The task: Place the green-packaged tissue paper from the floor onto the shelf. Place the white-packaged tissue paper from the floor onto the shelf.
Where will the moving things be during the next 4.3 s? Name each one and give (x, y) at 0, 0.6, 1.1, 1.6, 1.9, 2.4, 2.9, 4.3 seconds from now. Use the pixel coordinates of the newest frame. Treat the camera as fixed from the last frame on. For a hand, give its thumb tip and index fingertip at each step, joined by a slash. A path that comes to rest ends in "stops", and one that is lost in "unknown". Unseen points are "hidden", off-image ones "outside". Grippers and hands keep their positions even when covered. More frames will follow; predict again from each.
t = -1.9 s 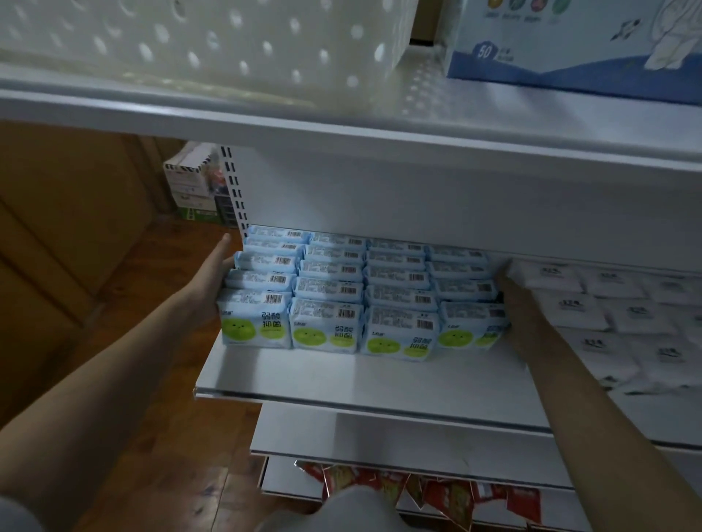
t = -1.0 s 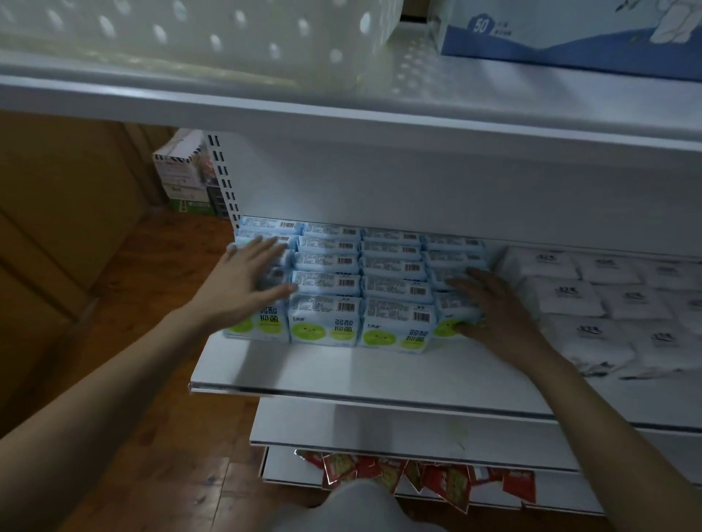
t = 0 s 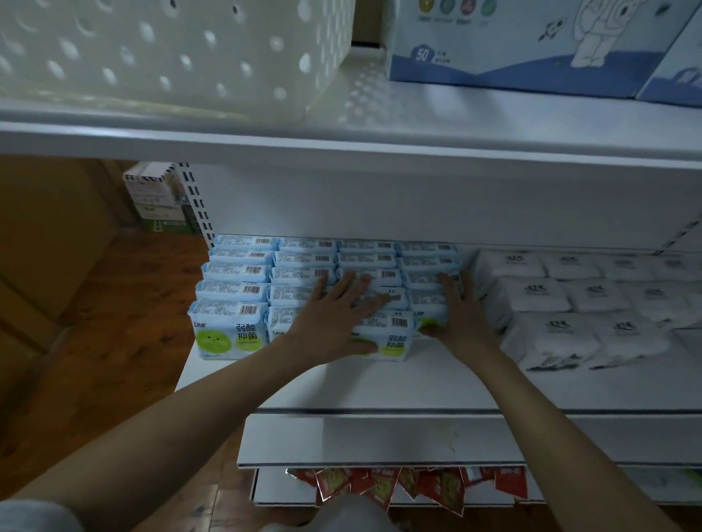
left hand: (377, 344)/(385, 288) (386, 339)/(381, 279) (374, 347)/(386, 290) (429, 306)/(409, 262) (497, 296)/(476, 280) (554, 384)/(519, 313) (555, 359)/(507, 281) (511, 271)/(506, 265)
right hand: (420, 323)/(443, 273) (431, 317)/(457, 268) (417, 317)/(436, 272) (464, 274)/(464, 281) (531, 276)/(531, 302) (578, 357)/(571, 319) (533, 351)/(533, 282) (538, 358)/(529, 281)

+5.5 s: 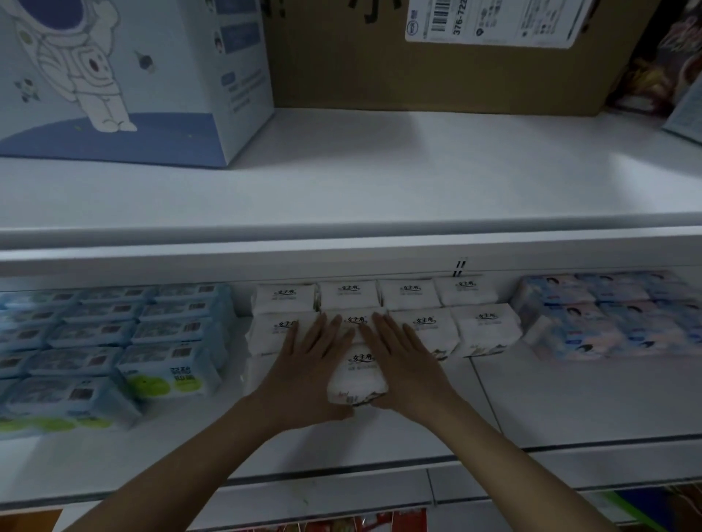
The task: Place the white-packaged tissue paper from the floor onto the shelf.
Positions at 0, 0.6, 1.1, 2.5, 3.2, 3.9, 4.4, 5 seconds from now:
left hand: (354, 411)/(349, 327) (353, 404)/(341, 329) (436, 360)/(410, 290) (478, 364)/(457, 281) (475, 347)/(464, 281) (317, 276)/(300, 272) unknown
right hand: (367, 409)/(367, 323) (354, 412)/(354, 322) (431, 354)/(433, 287) (491, 342)/(498, 278) (482, 347)/(472, 278) (489, 294)/(501, 275) (486, 287)/(478, 288) (480, 291)/(473, 287)

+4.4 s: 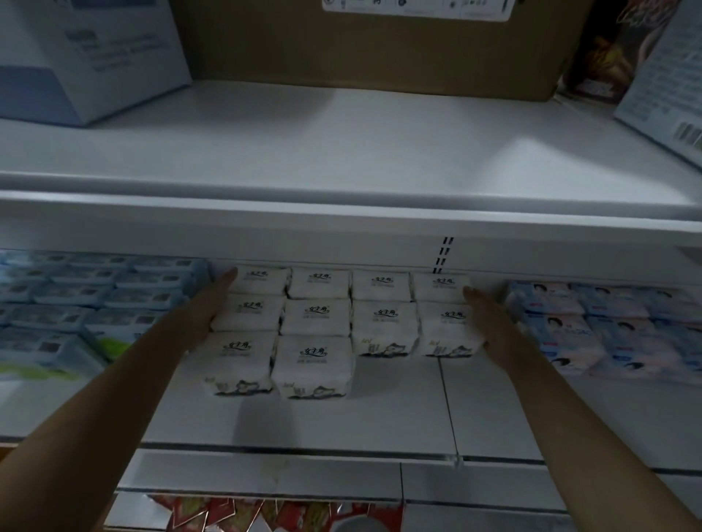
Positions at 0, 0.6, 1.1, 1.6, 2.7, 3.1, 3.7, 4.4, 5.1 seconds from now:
right hand: (462, 287)/(457, 287) (453, 290)/(449, 285) (449, 283)/(460, 269) (300, 411)/(302, 323) (313, 390)/(314, 320) (500, 439)/(501, 413) (629, 441)/(615, 402) (562, 358)/(567, 292) (560, 365)/(561, 290)

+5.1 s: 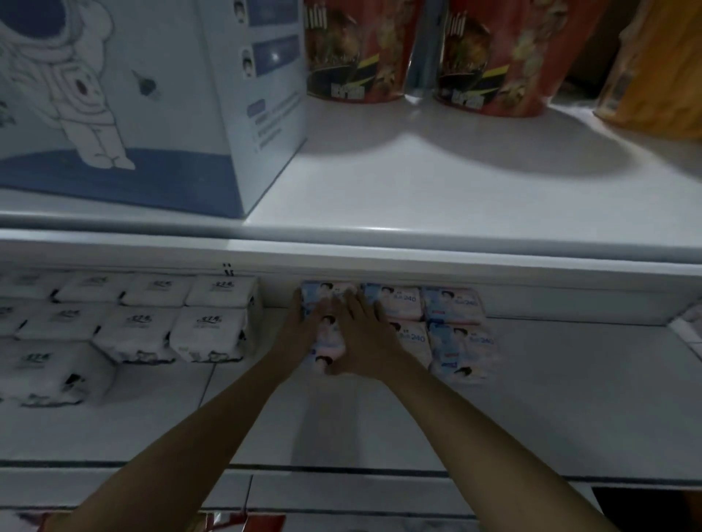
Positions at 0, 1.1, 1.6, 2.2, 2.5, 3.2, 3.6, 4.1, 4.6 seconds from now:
left hand: (322, 303)/(323, 288) (391, 360)/(377, 291) (413, 371)/(382, 290) (471, 376)/(451, 299) (462, 369)/(449, 290) (346, 281)/(318, 268) (320, 277)/(329, 301) (326, 272)/(337, 299) (293, 308)/(299, 330)
right hand: (320, 367)/(336, 291) (382, 368)/(385, 289) (398, 371)/(404, 291) (469, 382)/(481, 298) (460, 382)/(470, 298) (482, 305)/(490, 298) (473, 288)/(460, 312) (467, 289)/(455, 315) (502, 335)/(487, 351)

